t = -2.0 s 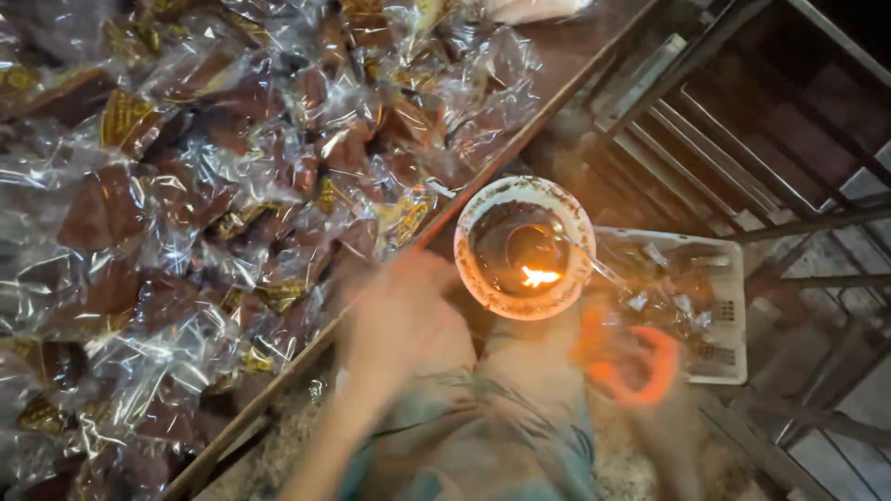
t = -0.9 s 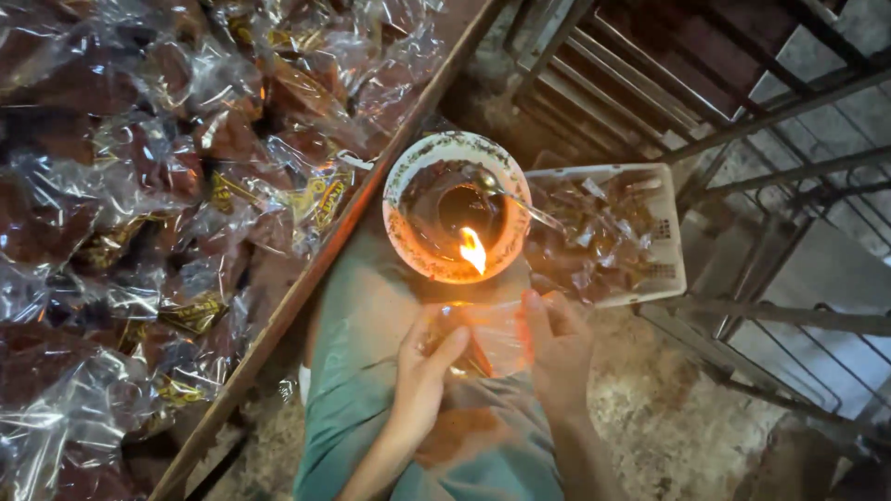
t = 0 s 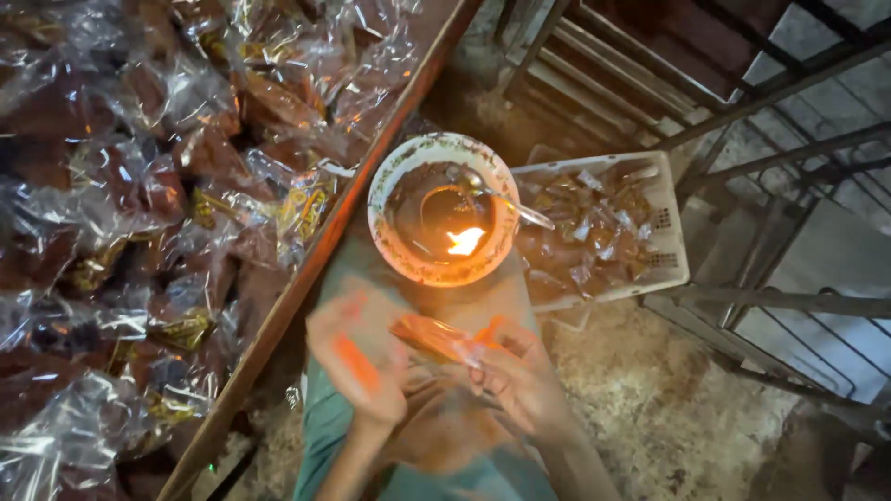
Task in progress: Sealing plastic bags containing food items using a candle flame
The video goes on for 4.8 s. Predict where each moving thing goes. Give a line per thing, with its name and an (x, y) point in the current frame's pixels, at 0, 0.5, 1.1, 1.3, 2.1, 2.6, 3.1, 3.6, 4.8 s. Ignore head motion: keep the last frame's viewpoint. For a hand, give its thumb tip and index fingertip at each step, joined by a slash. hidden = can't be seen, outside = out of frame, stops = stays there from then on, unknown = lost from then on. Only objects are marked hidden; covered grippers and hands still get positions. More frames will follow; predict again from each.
clear bag with brown triangular snack: (439, 341) (452, 303) (469, 347) (483, 335) hidden hidden hidden hidden hidden
clear bag with brown triangular snack: hidden hidden hidden hidden (400, 328) (449, 347) (445, 357) (475, 386) (481, 317)
left hand: (404, 344)/(405, 327) (466, 314)/(466, 313) (474, 353)/(467, 316) (478, 353)/(498, 321) (344, 317)/(361, 313) (408, 335)/(418, 319) (364, 302)/(354, 313) (498, 406)/(480, 360) (498, 357)/(496, 322)
right hand: (481, 353)/(485, 350) (570, 318)/(571, 305) (480, 359)/(486, 364) (493, 362)/(509, 318) (420, 378)/(433, 313) (508, 313)/(539, 271) (491, 352)/(486, 368) (493, 380)/(523, 387) (505, 316)/(500, 307)

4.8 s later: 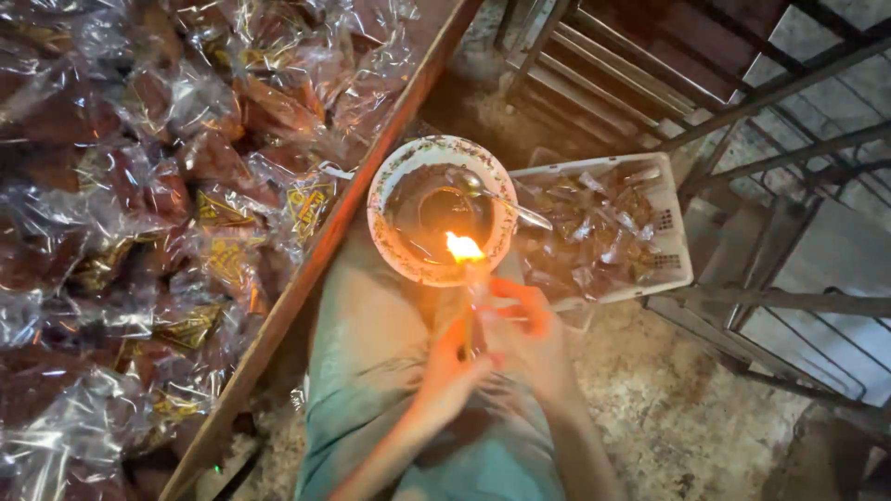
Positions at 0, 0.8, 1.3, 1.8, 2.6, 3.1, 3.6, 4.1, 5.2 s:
clear bag with brown triangular snack: (473, 320) (586, 251) hidden hidden hidden hidden hidden hidden hidden
clear bag with brown triangular snack: (230, 260) (207, 275) (239, 305) (361, 315) (473, 374) (466, 343) (467, 324) (445, 338) (456, 355)
left hand: (491, 360)/(489, 325) (246, 287)/(201, 290) (288, 325)/(278, 278) (429, 352)/(434, 324) (466, 396)/(471, 345) (401, 331)/(399, 326) (440, 336)/(454, 312) (403, 328)/(407, 303) (476, 375)/(468, 352)
right hand: (494, 318)/(490, 310) (559, 296)/(615, 256) (362, 403)/(364, 328) (414, 438)/(411, 352) (492, 362)/(485, 359) (527, 294)/(537, 280) (530, 297)/(535, 274) (509, 326)/(519, 278) (542, 315)/(527, 311)

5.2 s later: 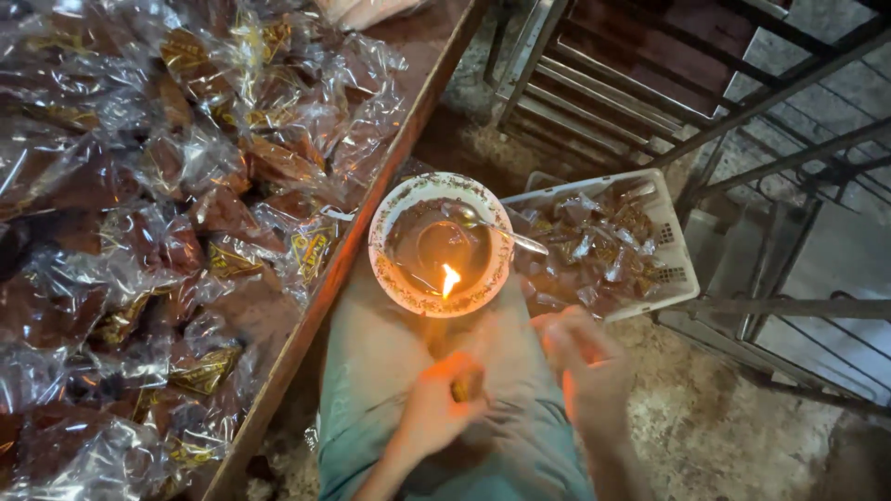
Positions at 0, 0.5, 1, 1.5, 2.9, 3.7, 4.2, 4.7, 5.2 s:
clear bag with brown triangular snack: (462, 379) (487, 365) (525, 334) hidden hidden hidden hidden hidden hidden
clear bag with yellow label: (309, 253) (309, 253) (309, 253) (295, 239) (423, 282) (423, 292) (424, 300) (428, 318) (397, 364)
left hand: (484, 398)/(475, 375) (499, 393)/(499, 356) (485, 366)/(501, 301) (307, 262)/(300, 248) (400, 350)/(387, 304) (393, 306)/(381, 283) (404, 318)/(383, 287) (399, 326)/(393, 311) (359, 386)/(368, 377)
right hand: (545, 336)/(530, 332) (497, 354)/(496, 342) (523, 348)/(535, 312) (566, 337)/(552, 316) (439, 432)/(431, 400) (463, 321)/(479, 295) (443, 332)/(442, 330) (474, 320)/(462, 333) (435, 377)/(432, 356)

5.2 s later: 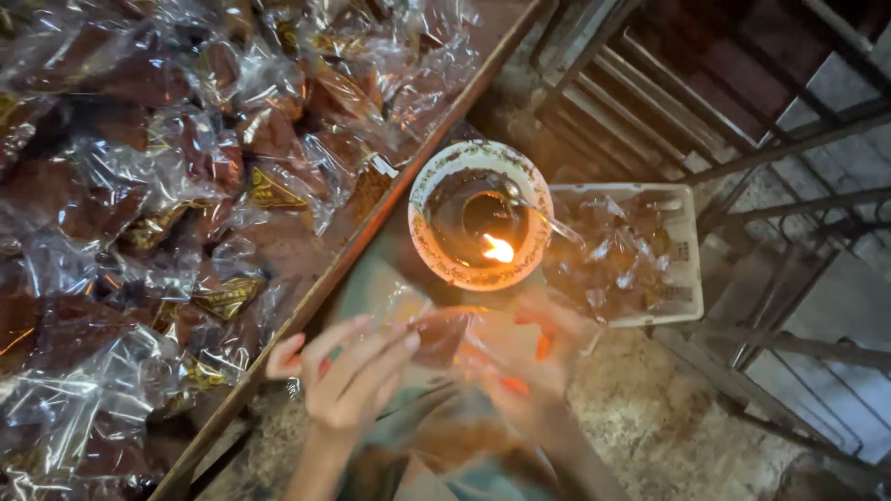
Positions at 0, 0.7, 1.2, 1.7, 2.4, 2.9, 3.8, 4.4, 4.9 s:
clear bag with yellow label: (443, 331) (319, 428) hidden hidden hidden hidden hidden hidden hidden
brown triangular snack piece: hidden (381, 414) (432, 327) (441, 333) (451, 221) hidden hidden hidden hidden
clear bag with brown triangular snack: hidden outside outside outside outside outside (76, 291) (478, 350) (443, 358)
left hand: (399, 345)/(414, 338) (271, 455)/(257, 452) (273, 483)/(270, 490) (353, 371)/(351, 359) (427, 371)/(369, 338) (328, 359)/(308, 335) (53, 336)/(93, 284) (453, 342)/(449, 320) (425, 326)/(405, 322)
right hand: (472, 351)/(480, 331) (417, 421)/(405, 420) (475, 334)/(465, 303) (473, 348)/(441, 320) (478, 216)/(463, 210) (413, 239)/(388, 236) (495, 353)/(474, 312) (596, 312)/(587, 302) (492, 378)/(484, 380)

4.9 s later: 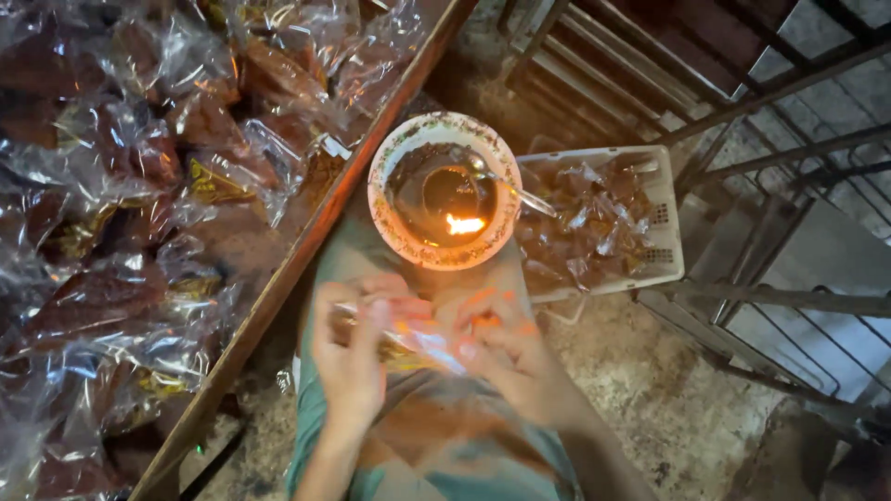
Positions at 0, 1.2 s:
clear bag with brown triangular snack: (411, 344) (530, 291)
left hand: (388, 313)/(367, 311) (456, 296)/(449, 266)
right hand: (463, 360)/(455, 363) (551, 301)/(578, 275)

